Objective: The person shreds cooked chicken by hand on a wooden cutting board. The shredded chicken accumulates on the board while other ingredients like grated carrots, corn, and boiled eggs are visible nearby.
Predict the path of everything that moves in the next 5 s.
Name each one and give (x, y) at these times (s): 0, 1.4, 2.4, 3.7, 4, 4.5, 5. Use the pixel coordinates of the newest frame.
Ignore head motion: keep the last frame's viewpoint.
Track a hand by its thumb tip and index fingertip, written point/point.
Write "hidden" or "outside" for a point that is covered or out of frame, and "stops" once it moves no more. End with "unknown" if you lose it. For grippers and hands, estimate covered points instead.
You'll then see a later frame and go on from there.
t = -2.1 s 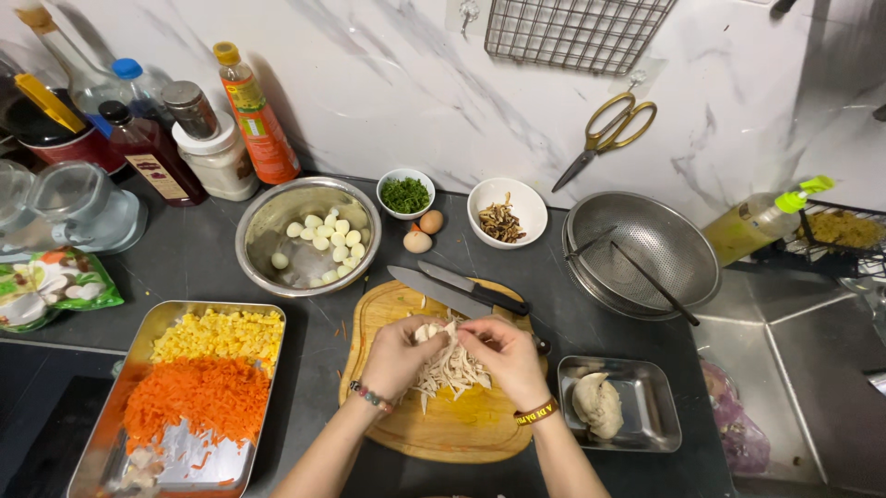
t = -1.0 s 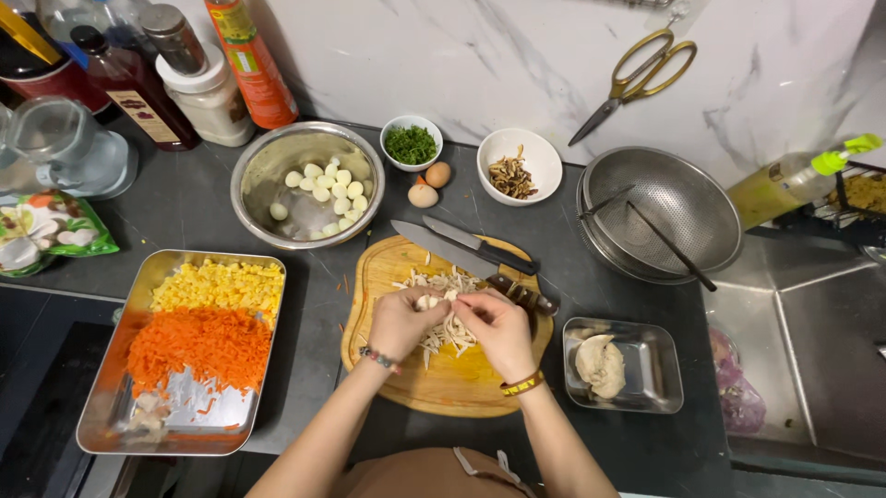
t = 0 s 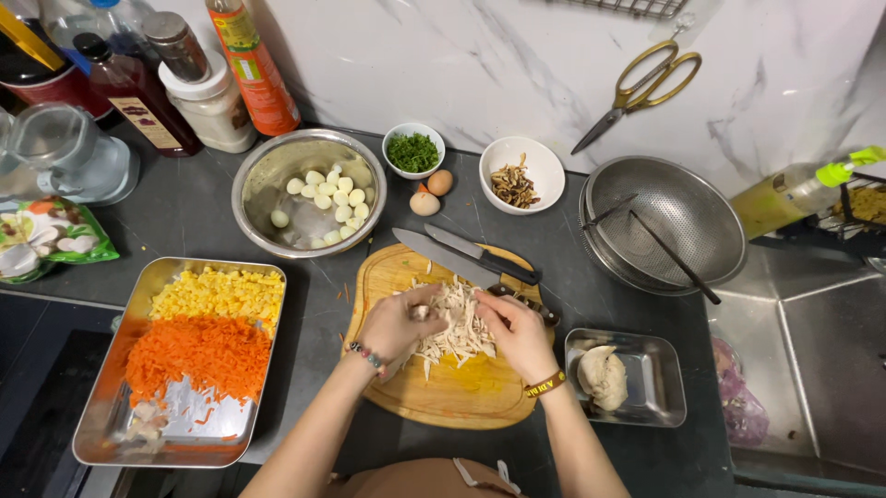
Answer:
left hand: (451, 330)/(441, 293) (445, 315)/(445, 306) (451, 320)/(448, 313) (448, 315)/(444, 309) (458, 315)/(452, 307) (438, 314)/(443, 305) (450, 315)/(446, 308)
right hand: (481, 308)/(473, 292) (469, 313)/(472, 307) (466, 309)/(470, 306) (472, 312)/(473, 304) (460, 315)/(463, 306) (476, 305)/(475, 294) (453, 323)/(454, 313)

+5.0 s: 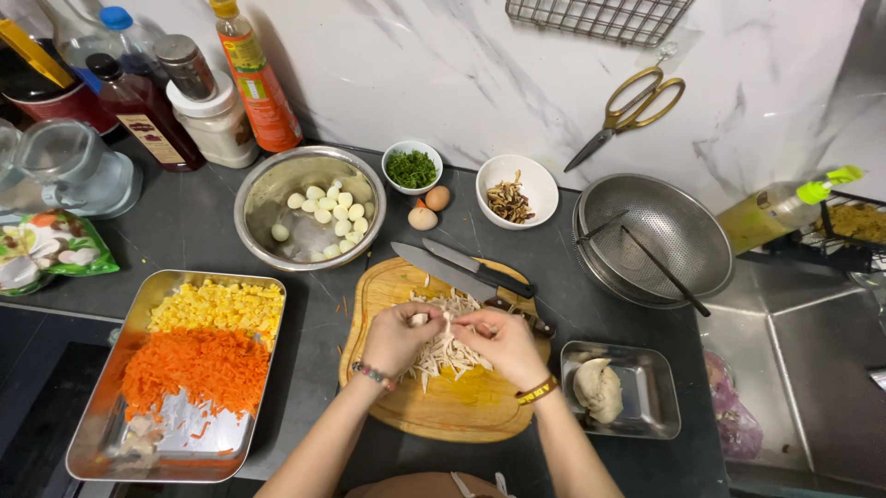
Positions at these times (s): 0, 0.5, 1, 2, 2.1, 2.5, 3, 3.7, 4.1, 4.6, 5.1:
piece of cooked chicken: (421, 320) (424, 323) (443, 320) (437, 324) (434, 324) (434, 322) (430, 322) (442, 319) (442, 315) stops
left hand: (448, 328)/(444, 321) (451, 333)/(448, 323) (452, 334)/(449, 296) (448, 319)/(443, 313) (447, 319)/(441, 313) (455, 324)/(451, 312) (449, 326)/(446, 317) (451, 324)/(442, 292) (449, 326)/(440, 308) (449, 322)/(439, 305) (440, 317)/(431, 300)
right hand: (452, 336)/(452, 325) (466, 329)/(471, 321) (450, 336)/(452, 325) (455, 317)/(448, 309) (451, 318)/(451, 309) (466, 324)/(468, 317) (462, 325)/(460, 314) (444, 330)/(452, 324) (463, 324)/(470, 319) (447, 322)/(456, 313) (447, 324)/(449, 315)

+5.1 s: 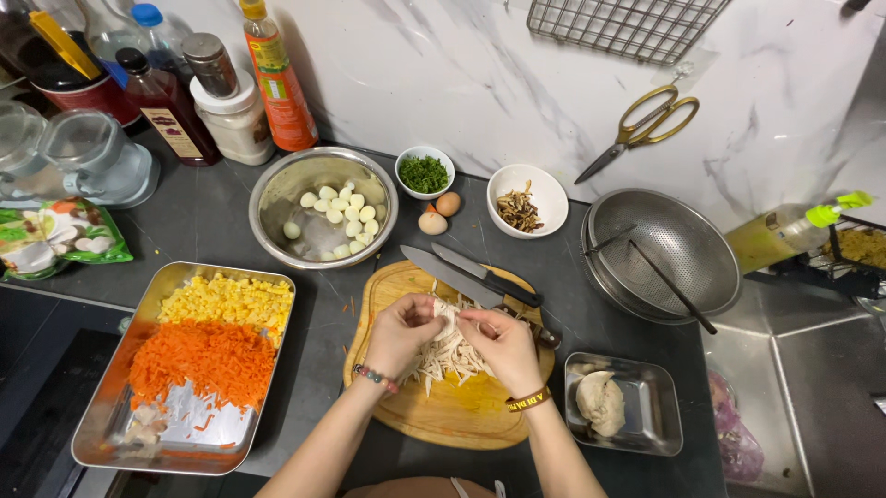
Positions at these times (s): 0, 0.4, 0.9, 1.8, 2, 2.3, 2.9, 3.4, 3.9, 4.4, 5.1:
piece of cooked chicken: (446, 314) (450, 319) (456, 321) (453, 324) (451, 314) (459, 317) (452, 299) (446, 287) (451, 309) (439, 312) (451, 319)
left hand: (447, 322)/(438, 305) (460, 334)/(450, 315) (468, 336)/(458, 313) (460, 336)/(448, 311) (458, 323)/(447, 305) (463, 330)/(456, 312) (459, 310)/(451, 291) (459, 305)/(451, 283) (464, 321)/(457, 309) (459, 323)/(454, 312) (465, 329)/(462, 324)
right hand: (454, 329)/(456, 320) (472, 322)/(475, 313) (457, 336)/(466, 325) (474, 327)/(478, 316) (460, 330)/(462, 317) (462, 330)/(469, 320) (469, 324)/(470, 309) (476, 309)/(478, 302) (470, 324)/(470, 317) (470, 321)/(470, 311) (473, 312)/(476, 313)

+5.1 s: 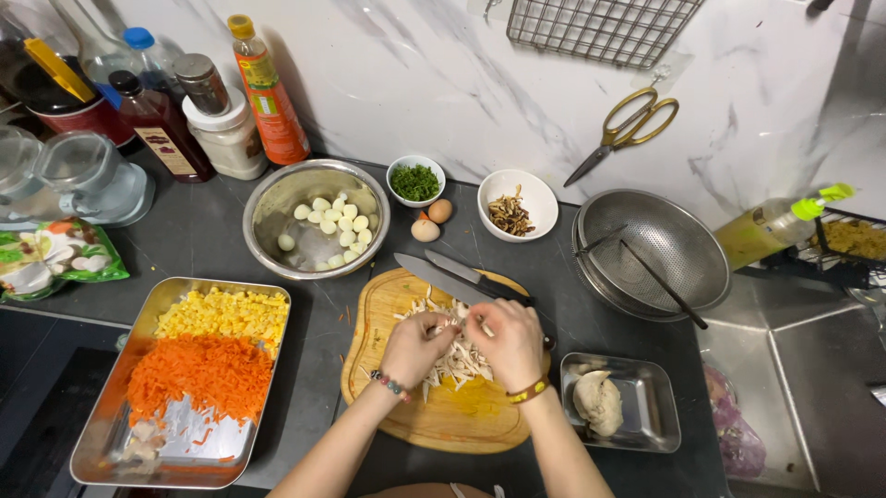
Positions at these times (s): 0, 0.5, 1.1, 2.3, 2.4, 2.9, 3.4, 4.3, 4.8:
left hand: (460, 335)/(457, 329) (461, 333)/(455, 324) (442, 342)/(445, 321) (444, 324)/(440, 311) (449, 326)/(445, 313) (451, 334)/(446, 321) (449, 328)/(439, 313) (454, 338)/(447, 331) (451, 329)/(447, 314)
right hand: (467, 317)/(470, 318) (463, 328)/(467, 324) (481, 327)/(478, 322) (474, 326)/(478, 321) (474, 325)/(480, 320) (454, 336)/(460, 326) (454, 329)/(456, 322) (454, 337)/(457, 330) (460, 332)/(457, 319)

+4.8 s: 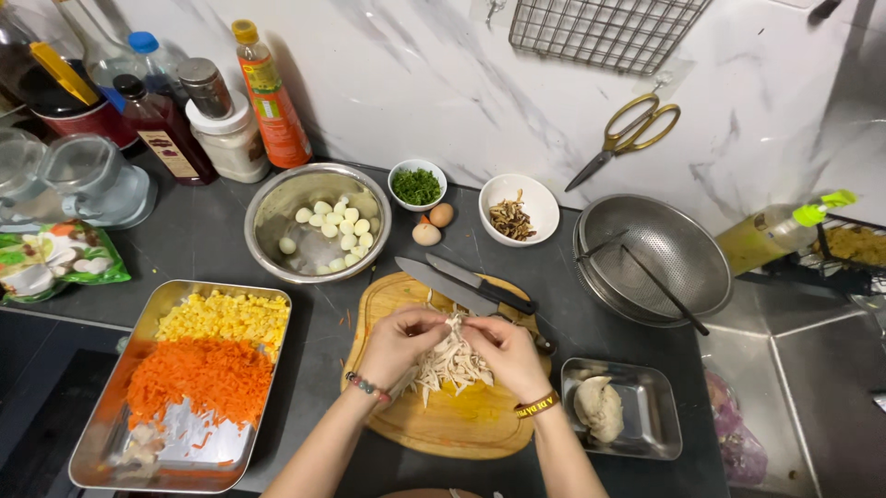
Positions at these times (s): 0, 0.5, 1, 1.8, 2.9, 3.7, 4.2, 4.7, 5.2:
piece of cooked chicken: (454, 322) (459, 327) (460, 324) (461, 329) (451, 335) (448, 343) (420, 323) (423, 324) (427, 325)
left hand: (453, 330)/(449, 316) (456, 340)/(453, 326) (461, 338)/(456, 320) (449, 341)/(449, 327) (449, 347)/(447, 338) (445, 350)/(440, 333) (452, 332)/(447, 316) (455, 340)/(451, 330) (461, 339)/(455, 327)

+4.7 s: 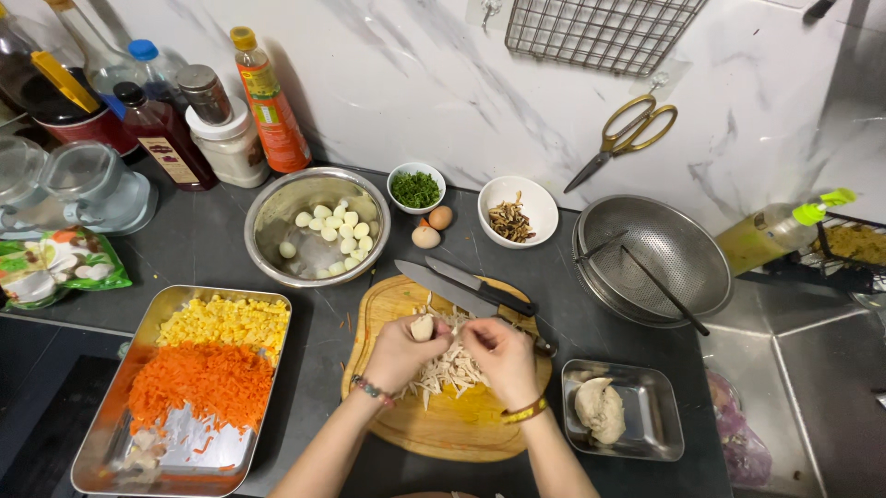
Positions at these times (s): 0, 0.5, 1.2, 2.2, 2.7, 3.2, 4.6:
piece of cooked chicken: (422, 328) (426, 329) (417, 323) (415, 329) (438, 345) (429, 334) (429, 316)
left hand: (455, 344)/(450, 334) (460, 343)/(454, 331) (450, 337)/(448, 326) (436, 343)/(436, 324) (470, 356)/(463, 345) (452, 344)/(452, 350) (450, 328)/(444, 318)
right hand: (463, 332)/(460, 326) (459, 332)/(459, 326) (453, 335)/(457, 326) (482, 343)/(480, 333) (470, 357)/(473, 343) (468, 347)/(463, 336) (465, 330)/(463, 314)

